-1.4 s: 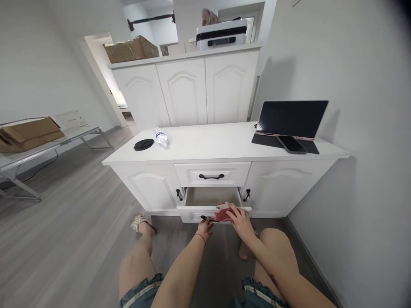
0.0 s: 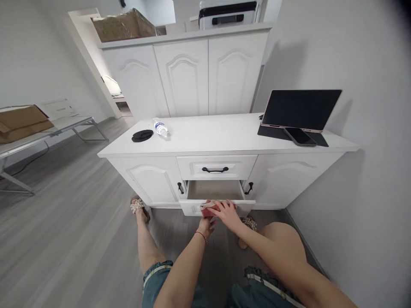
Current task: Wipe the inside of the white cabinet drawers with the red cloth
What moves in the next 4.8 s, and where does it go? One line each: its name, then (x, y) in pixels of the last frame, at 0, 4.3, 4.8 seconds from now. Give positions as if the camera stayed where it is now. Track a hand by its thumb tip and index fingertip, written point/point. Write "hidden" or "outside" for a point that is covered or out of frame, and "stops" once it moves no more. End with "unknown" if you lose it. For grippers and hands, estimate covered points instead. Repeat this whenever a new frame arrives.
red patterned cloth: (209, 210) (257, 204) (248, 217)
white drawer with black handle: (216, 198) (215, 190) (214, 188)
left hand: (204, 210)/(205, 211) (211, 191)/(208, 191) (214, 189)/(213, 192)
right hand: (218, 213)/(207, 207) (257, 194)/(250, 200) unknown

